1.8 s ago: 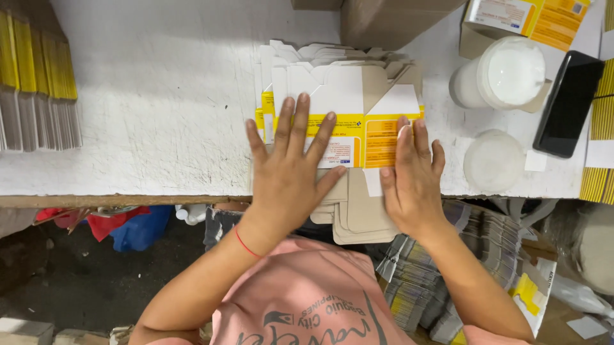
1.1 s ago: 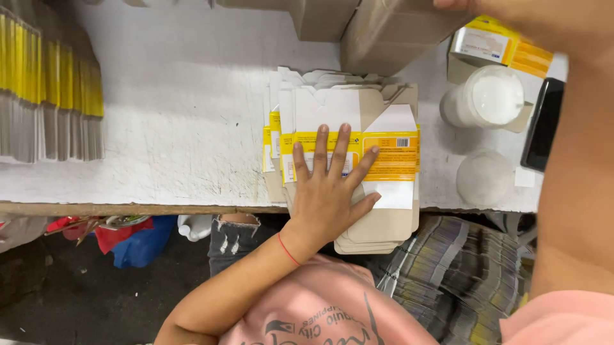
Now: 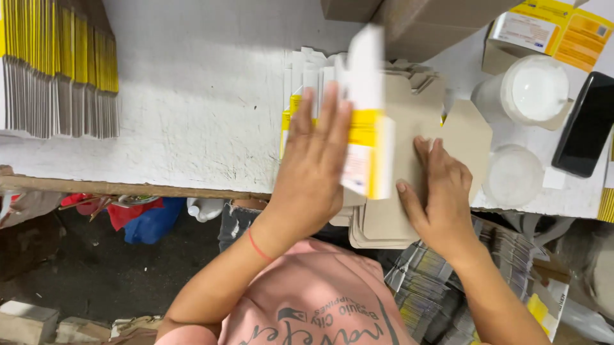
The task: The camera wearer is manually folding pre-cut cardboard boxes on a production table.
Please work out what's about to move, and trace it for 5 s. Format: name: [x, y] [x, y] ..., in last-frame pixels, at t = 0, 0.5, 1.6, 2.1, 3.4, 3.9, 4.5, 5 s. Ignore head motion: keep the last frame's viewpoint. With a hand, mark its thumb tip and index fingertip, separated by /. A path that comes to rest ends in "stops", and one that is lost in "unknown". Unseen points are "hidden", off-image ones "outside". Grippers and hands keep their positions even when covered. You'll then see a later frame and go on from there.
stack of folded yellow-and-white cartons: [360, 149] [360, 149] [360, 149] [360, 149] [367, 149] [368, 145] [356, 144] [472, 145]
die-cut carton blank with yellow print: [393, 139] [402, 150] [394, 151] [378, 146] [388, 149] [385, 147] [365, 143] hidden
left hand: [342, 166]/[337, 107] [369, 182]/[360, 117] [366, 179]/[361, 118] [387, 185]/[374, 122] [404, 185]/[397, 126] [333, 166]/[291, 110] [325, 147]/[304, 110] [364, 228]/[337, 130]
right hand: [406, 187]/[439, 139] [415, 168]/[400, 141] [479, 184]/[494, 136] [406, 174]/[427, 134] [424, 155]/[479, 110] [409, 139]/[478, 103] [391, 147]/[437, 103] [454, 195]/[480, 132]

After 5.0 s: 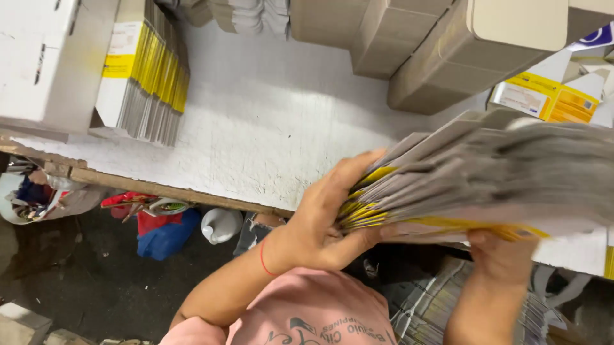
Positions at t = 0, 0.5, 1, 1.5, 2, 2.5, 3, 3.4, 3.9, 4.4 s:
stack of folded yellow-and-white cartons: [470, 177] [413, 147] [443, 144] [435, 159] [506, 165] [461, 131] [455, 119] [442, 128] [431, 109] [435, 105]
left hand: [382, 223]/[369, 144] [343, 164]/[272, 80] [402, 168]/[437, 131] [406, 209]/[417, 165] [426, 116]/[416, 92] [449, 143]/[438, 86] [403, 150]/[402, 98] [380, 177]/[368, 113] [378, 124]/[357, 77] [395, 143]/[367, 70]
right hand: [457, 220]/[478, 170] [434, 183]/[594, 99] [458, 150]/[490, 33] [422, 124]/[458, 33] [534, 218]/[572, 143] [431, 168]/[510, 96] [457, 188]/[589, 205] [473, 195]/[502, 161] [475, 145]/[521, 114] [476, 161]/[548, 109]

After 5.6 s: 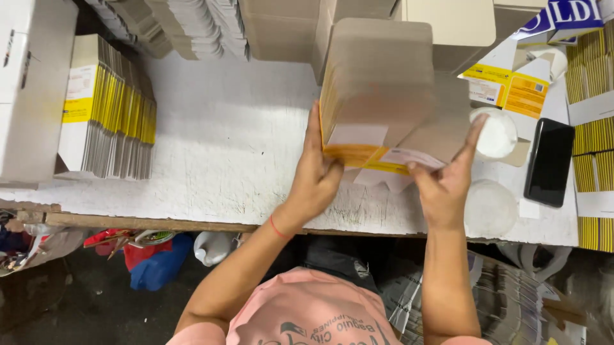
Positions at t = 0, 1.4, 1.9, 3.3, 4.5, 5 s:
stack of folded yellow-and-white cartons: [393, 105] [384, 125] [317, 159] [184, 119] [20, 110] [44, 102]
large white box: [29, 91] [29, 91] [29, 91] outside outside outside
left hand: [336, 167]/[316, 107] [352, 160]/[332, 106] [283, 187]/[267, 140] outside outside outside
right hand: [411, 168]/[482, 122] [395, 168]/[453, 97] [362, 186]/[384, 127] [256, 129]/[244, 104] [21, 57]/[69, 11] [140, 109]/[176, 56]

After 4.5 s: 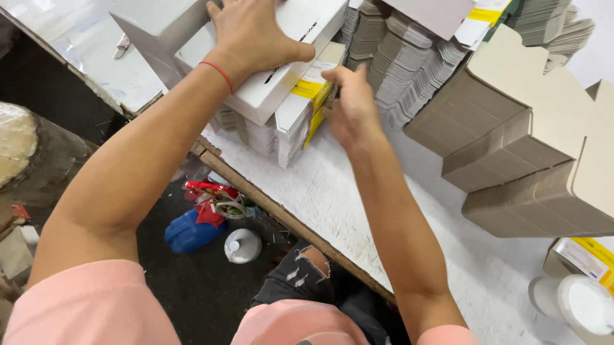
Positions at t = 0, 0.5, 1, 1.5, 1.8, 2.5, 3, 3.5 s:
stack of folded yellow-and-white cartons: [302, 96] [323, 98] stops
left hand: [304, 56]/[282, 7] [315, 49]/[281, 19] unknown
right hand: [329, 71]/[352, 55] [357, 132]/[391, 111] [373, 167]/[392, 135] outside outside outside outside [536, 304]/[467, 259]

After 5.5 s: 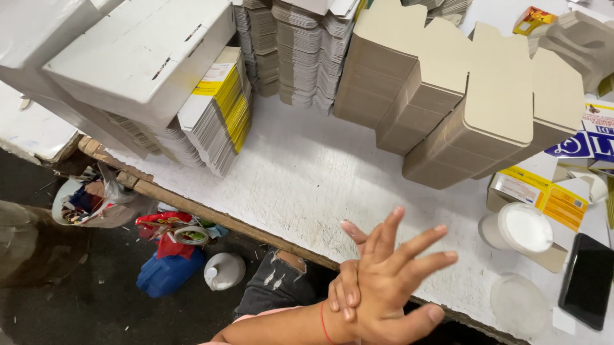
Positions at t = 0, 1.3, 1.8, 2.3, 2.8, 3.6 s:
left hand: [434, 312]/[444, 259] [432, 312]/[407, 280] [404, 252]/[436, 229] [437, 270]/[432, 218] [428, 330]/[421, 294] outside/[396, 333]

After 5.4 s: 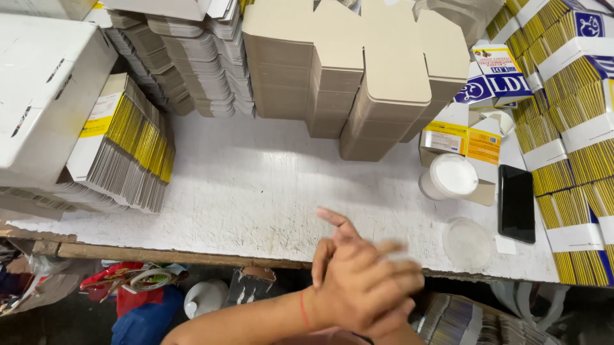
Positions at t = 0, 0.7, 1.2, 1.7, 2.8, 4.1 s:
left hand: [410, 312]/[412, 277] [380, 339]/[383, 307] [377, 299]/[385, 305] [341, 255]/[372, 299] [340, 261]/[374, 295] [303, 274]/[320, 304]

